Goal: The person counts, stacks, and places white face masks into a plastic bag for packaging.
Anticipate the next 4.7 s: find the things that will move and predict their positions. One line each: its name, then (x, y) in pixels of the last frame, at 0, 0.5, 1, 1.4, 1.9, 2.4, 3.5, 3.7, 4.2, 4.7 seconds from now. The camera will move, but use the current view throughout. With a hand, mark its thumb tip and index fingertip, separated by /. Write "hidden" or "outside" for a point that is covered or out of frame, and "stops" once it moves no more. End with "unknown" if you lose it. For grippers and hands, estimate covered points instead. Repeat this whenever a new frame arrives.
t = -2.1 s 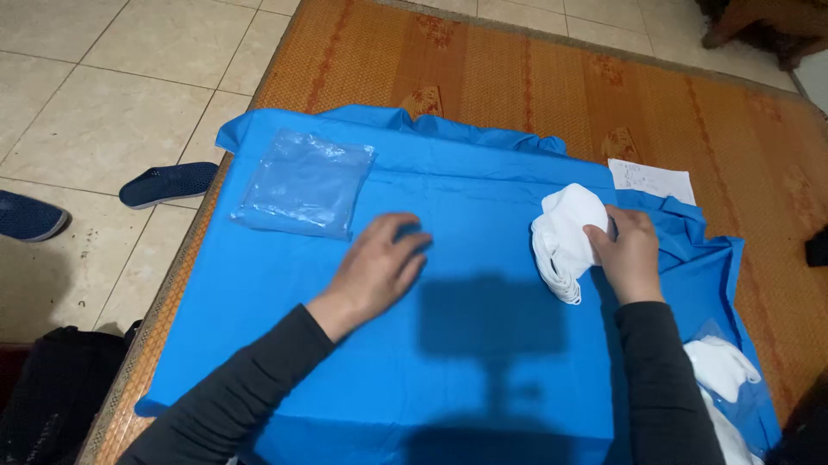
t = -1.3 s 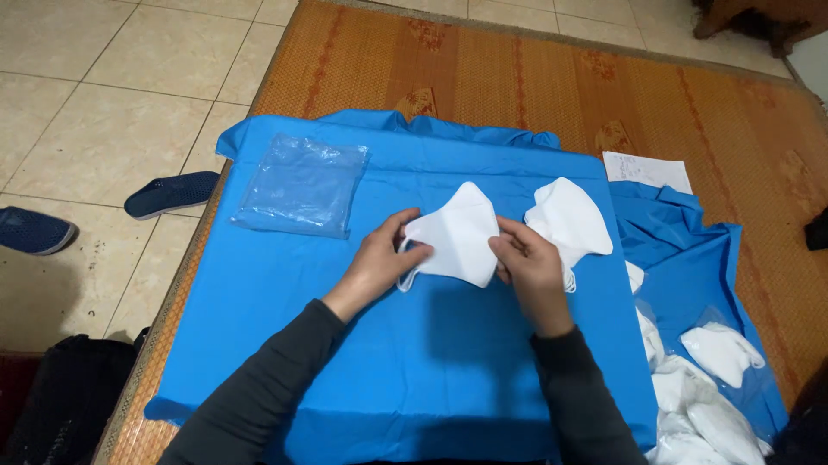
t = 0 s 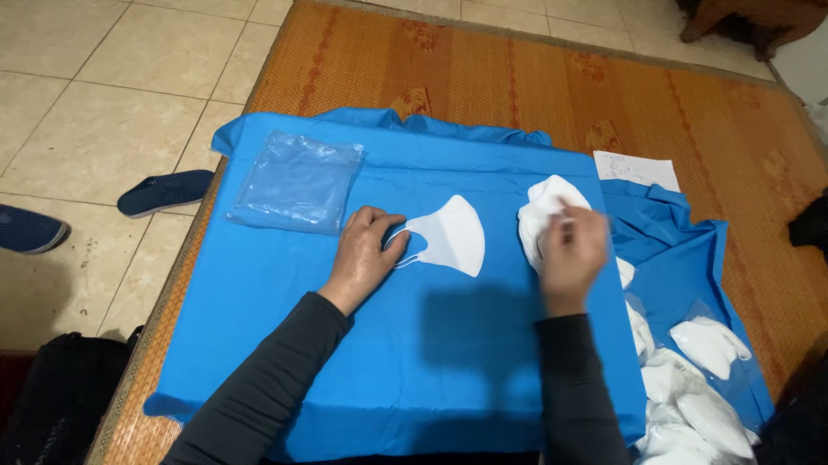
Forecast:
white face mask: (556, 204) (564, 209) (564, 208) (561, 206) (459, 230) (453, 235) (455, 237) (455, 237) hidden hidden
white face mask: hidden hidden hidden hidden (571, 218) (571, 218) (566, 207) (564, 208) (464, 223) (452, 234)
left hand: (406, 237)/(401, 220) (407, 238)/(401, 222) (408, 239)/(401, 223) (412, 236)/(403, 215) (409, 232)/(411, 202) (402, 238)/(406, 222) (409, 233)/(404, 219) (409, 233)/(404, 217) (421, 240)/(416, 199) (405, 243)/(408, 222)
right hand: (555, 217)/(559, 201) (561, 239)/(599, 214) (563, 239)/(599, 208) (592, 222)/(596, 217) (488, 245)/(499, 209) (479, 247)/(480, 230) (566, 237)/(602, 204) (580, 226)/(597, 207) (501, 234)/(503, 208) (482, 239)/(483, 216)

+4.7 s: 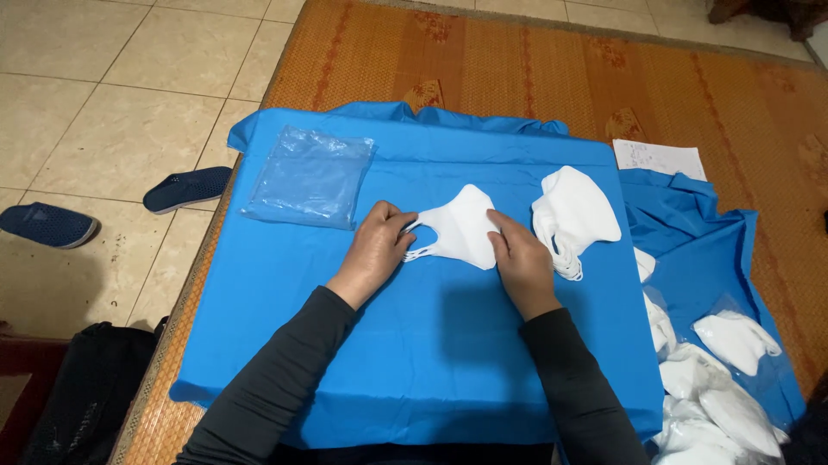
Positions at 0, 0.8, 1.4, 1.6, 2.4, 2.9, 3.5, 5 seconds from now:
white face mask: (581, 208) (581, 208) (578, 200) (576, 199) (466, 219) (460, 227) (461, 227) hidden
white face mask: hidden hidden hidden hidden (580, 206) (580, 206) (580, 206) (483, 202)
left hand: (414, 236)/(417, 215) (417, 230)/(410, 211) (418, 223)/(410, 209) (417, 223)/(410, 209) (409, 220)/(411, 188) (411, 233)/(413, 214) (417, 229)/(411, 208) (419, 228)/(420, 188)
right hand: (492, 232)/(493, 208) (562, 215)/(567, 195) (582, 229)/(617, 196) (588, 221)/(608, 199) (493, 239)/(507, 198) (483, 244)/(486, 215) (512, 235)/(514, 212) (530, 213)/(532, 194)

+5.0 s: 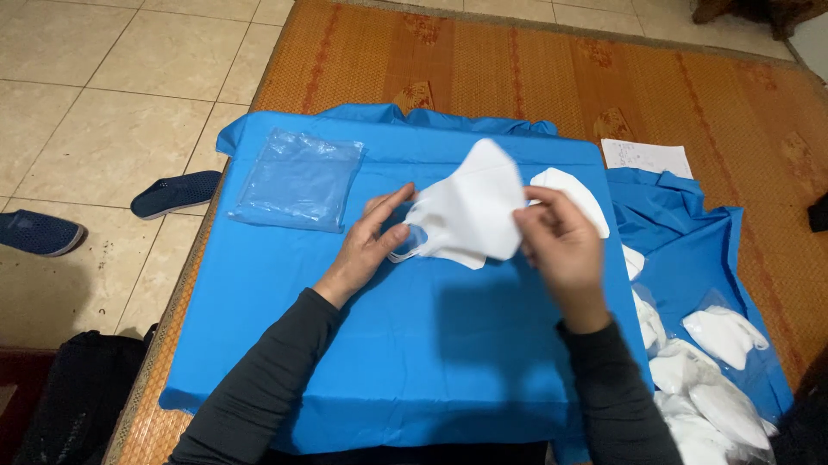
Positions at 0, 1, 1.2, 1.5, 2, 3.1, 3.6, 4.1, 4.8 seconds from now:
white face mask: (474, 203) (451, 228) (452, 228) (454, 228) (454, 228) hidden hidden hidden hidden
white face mask: (573, 194) (573, 194) (573, 194) (573, 194) (573, 194) (457, 216) (454, 227) stops
left hand: (410, 230)/(410, 190) (398, 234)/(404, 219) (394, 230)/(402, 217) (404, 232)/(399, 210) (401, 218)/(400, 209) (407, 223)/(403, 186) (402, 230)/(406, 211) (400, 232)/(405, 216) (406, 219)/(400, 204)
right hand: (520, 213)/(521, 194) (480, 238)/(473, 219) (482, 240)/(472, 221) (499, 233)/(500, 210) (577, 223)/(610, 190) (486, 233)/(491, 201) (480, 240)/(484, 211) (479, 241)/(474, 226) (583, 220)/(612, 188)

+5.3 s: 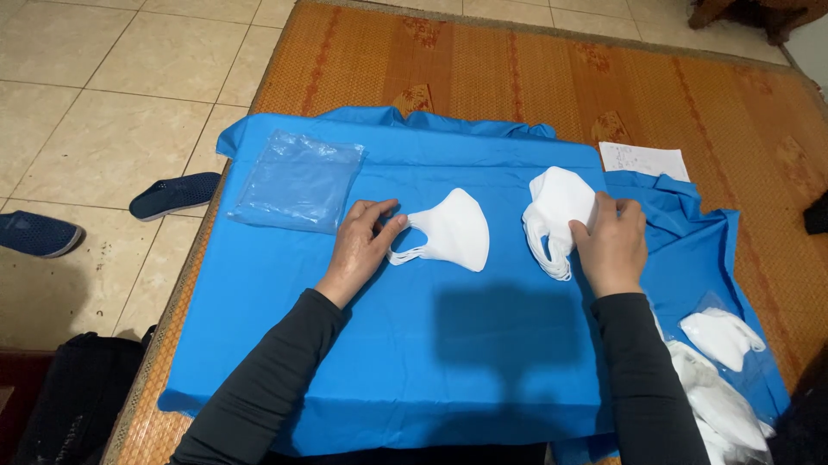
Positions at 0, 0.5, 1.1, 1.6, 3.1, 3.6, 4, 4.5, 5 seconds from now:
white face mask: (563, 204) (561, 203) (520, 187) (453, 221) (453, 229) (453, 229) (453, 229) hidden hidden
white face mask: hidden hidden hidden (565, 211) (565, 211) (562, 206) (563, 201) (457, 214) (455, 228)
right hand: (571, 227)/(599, 196) (570, 227)/(594, 191) (557, 204)/(556, 195) (482, 239)/(494, 204) (577, 226)/(601, 195) (574, 230)/(598, 195) (590, 206)/(596, 199) (485, 236)/(492, 197) (480, 244)/(491, 210)

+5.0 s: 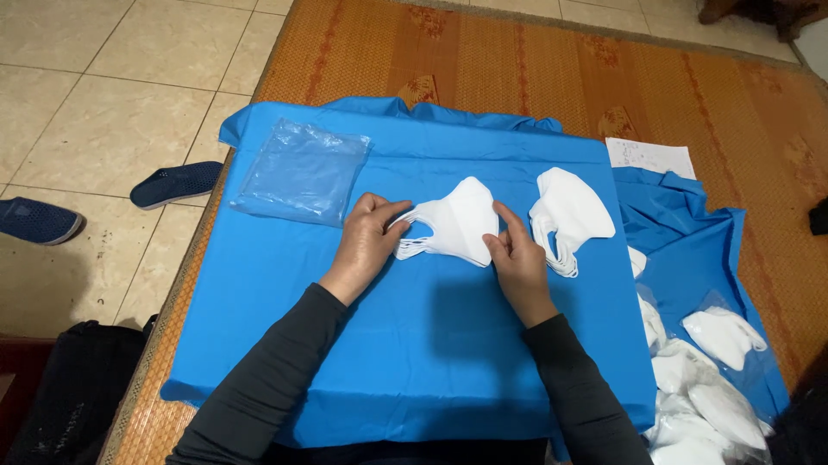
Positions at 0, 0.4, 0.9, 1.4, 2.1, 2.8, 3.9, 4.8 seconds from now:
white face mask: (574, 207) (574, 207) (574, 207) (571, 202) (561, 191) (469, 215) (459, 225) (461, 226)
left hand: (408, 224)/(410, 202) (404, 231)/(411, 214) (414, 227)/(409, 205) (413, 218)/(409, 206) (411, 216)/(409, 203) (407, 214)/(411, 196) (412, 231)/(410, 209) (400, 205)/(401, 203)
right hand: (486, 238)/(497, 205) (483, 239)/(479, 222) (531, 228)/(537, 205) (575, 225)/(607, 191) (593, 195)/(599, 186) (502, 228)/(510, 199) (490, 237)/(483, 219) (577, 229)/(607, 197)

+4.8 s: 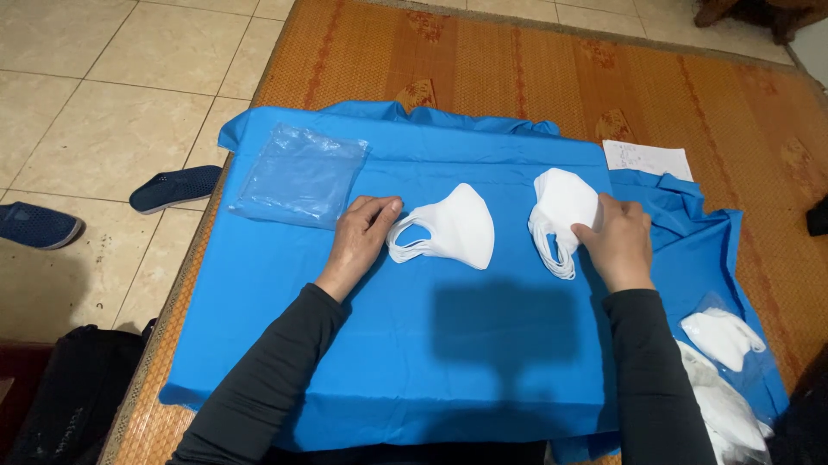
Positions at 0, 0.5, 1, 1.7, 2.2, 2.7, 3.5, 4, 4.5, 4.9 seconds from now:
white face mask: (567, 204) (543, 194) (468, 214) (459, 226) (456, 225) (458, 226) (458, 226) hidden hidden hidden
white face mask: hidden hidden (569, 209) (569, 209) (569, 209) (569, 209) (565, 205) (473, 203) (462, 221) (459, 226)
left hand: (398, 205)/(399, 203) (408, 214)/(403, 196) (401, 213)/(398, 182) (408, 233)/(411, 210) (403, 228)/(408, 211) (405, 212)/(402, 203) (402, 209)/(402, 196) (418, 229)/(418, 187) (409, 224)/(414, 204) (414, 238)/(412, 209)
right hand: (575, 230)/(604, 197) (577, 205)/(579, 193) (499, 234)/(514, 196) (483, 241)/(479, 223) (485, 241)/(480, 224) (577, 217)/(586, 195) (592, 214)/(599, 205) (513, 225)/(514, 196) (491, 237)/(499, 208) (484, 240)/(483, 220)

